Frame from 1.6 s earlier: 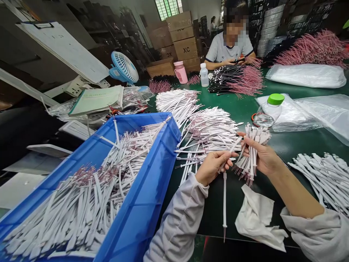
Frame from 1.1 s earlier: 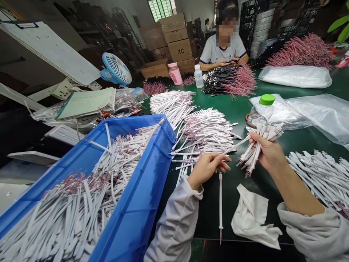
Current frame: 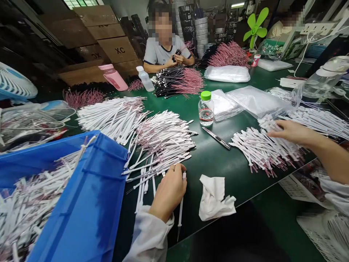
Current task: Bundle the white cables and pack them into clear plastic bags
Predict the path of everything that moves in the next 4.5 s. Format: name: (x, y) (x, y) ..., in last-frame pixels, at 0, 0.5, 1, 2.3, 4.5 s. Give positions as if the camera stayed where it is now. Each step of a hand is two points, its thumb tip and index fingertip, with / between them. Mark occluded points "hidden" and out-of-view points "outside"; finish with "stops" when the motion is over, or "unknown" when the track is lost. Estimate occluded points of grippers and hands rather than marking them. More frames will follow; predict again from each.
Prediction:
single white cable: (182, 204) (166, 170) hidden hidden hidden
white wiping cloth: (215, 198) (215, 198) (220, 135) (222, 125) (222, 125)
left hand: (183, 178)/(185, 172) (176, 148)/(177, 150) (174, 153)/(177, 150) (170, 141)/(173, 136) unknown
right hand: (265, 133)/(268, 132) (239, 147)/(236, 146) (226, 135)/(224, 134) (178, 140)/(174, 131) (178, 149)/(178, 148)

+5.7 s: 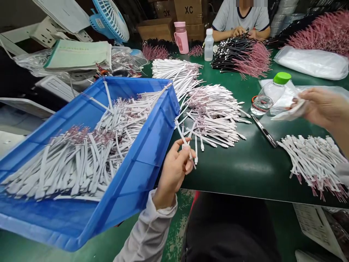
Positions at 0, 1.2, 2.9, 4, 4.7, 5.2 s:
white wiping cloth: (290, 109) (243, 192) (295, 123) stops
single white cable: (186, 145) (231, 193) hidden hidden hidden hidden
bundle of white cables: hidden hidden hidden (243, 110) (253, 113) (264, 111)
left hand: (191, 145)/(190, 139) (233, 197)/(245, 206) (205, 138)/(208, 131) (218, 125)/(217, 120) (237, 125)/(241, 127) (234, 130)/(243, 116)
right hand: (293, 98)/(296, 101) (235, 186)/(232, 187) unknown

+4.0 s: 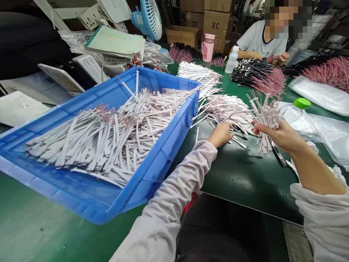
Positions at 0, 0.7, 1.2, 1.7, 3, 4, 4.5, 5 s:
bundle of white cables: (265, 124) (274, 128) (284, 129) (271, 135) (257, 130) (241, 131) (241, 142) (244, 145)
left hand: (233, 133)/(232, 129) (254, 136)/(257, 139) (250, 140)/(260, 129) (270, 156)/(268, 131) (271, 135)/(271, 134) (256, 124)/(255, 126) (257, 141)/(253, 137) (258, 141)/(257, 139)
right hand: (255, 124)/(257, 131) (260, 128)/(261, 121) (264, 128)/(272, 120) (255, 132)/(269, 116) (267, 135)/(258, 130) (249, 141)/(246, 138) (251, 136)/(250, 136) (262, 131)/(255, 132)

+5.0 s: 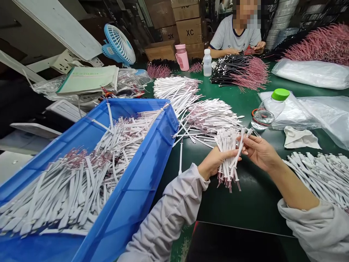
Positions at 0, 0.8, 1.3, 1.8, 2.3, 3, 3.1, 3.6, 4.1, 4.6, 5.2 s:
small bundle of white cables: hidden (247, 154) (248, 151) (247, 156) (252, 148) (258, 148) (255, 149) (253, 152) (252, 154) (254, 149) (253, 148)
left hand: (241, 150)/(242, 146) (242, 151)/(238, 142) (239, 148)/(235, 140) (241, 149)/(237, 145) (239, 152)/(238, 146) (236, 146)/(236, 145) (238, 147)/(238, 145) (237, 147)/(236, 142) (242, 150)/(239, 149) (239, 148)/(236, 144) (240, 153)/(240, 150)
right hand: (243, 138)/(239, 138) (235, 142)/(237, 143) (237, 141)/(240, 141) (242, 137)/(243, 144) (246, 134)/(251, 140) (259, 127)/(256, 139) (250, 132)/(250, 141) (238, 141)/(246, 143) (249, 133)/(247, 137) (244, 136)/(248, 139) (242, 139)/(250, 145)

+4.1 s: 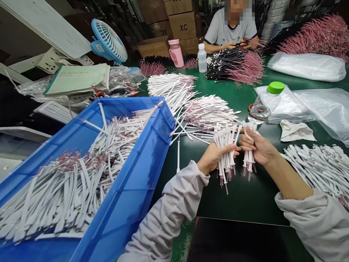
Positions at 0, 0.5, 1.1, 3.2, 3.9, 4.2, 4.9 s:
bundle of white cables: (225, 154) (223, 151) (225, 154) (215, 125) (220, 133) (203, 125) (223, 134)
small bundle of white cables: (249, 149) (250, 144) (250, 143) hidden (348, 171) hidden hidden
left hand: (238, 146)/(236, 145) (235, 144)/(233, 139) (237, 149)/(237, 145) (235, 133)/(234, 130) (231, 134)/(231, 131) (212, 121)/(209, 118) (233, 135)/(236, 143)
right hand: (246, 128)/(244, 132) (241, 132)/(245, 134) (238, 134)/(247, 140) unknown

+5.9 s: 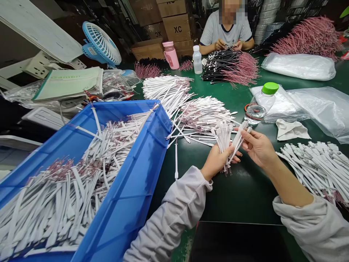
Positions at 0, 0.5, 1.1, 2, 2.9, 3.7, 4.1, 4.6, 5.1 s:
bundle of white cables: (225, 146) (220, 144) (224, 151) (226, 151) (223, 149) (221, 151) (224, 154) (222, 148) (224, 148)
small bundle of white cables: (239, 140) (248, 145) (249, 144) (248, 148) (244, 149) (246, 152) (243, 153) (244, 148) (244, 149)
left hand: (239, 146)/(237, 147) (232, 143)/(233, 140) (233, 142)/(232, 143) (237, 147)/(235, 145) (231, 147)/(232, 143) (231, 149)/(228, 150) (236, 153)/(233, 151) (231, 144)/(231, 143) (237, 150)/(235, 149)
right hand: (241, 132)/(238, 132) (245, 128)/(244, 136) (236, 135)/(244, 140) (237, 134)/(243, 137) (237, 134)/(240, 139) (240, 132)/(243, 139) (232, 142)/(234, 143) (234, 135)/(239, 140) (233, 139)/(236, 138)

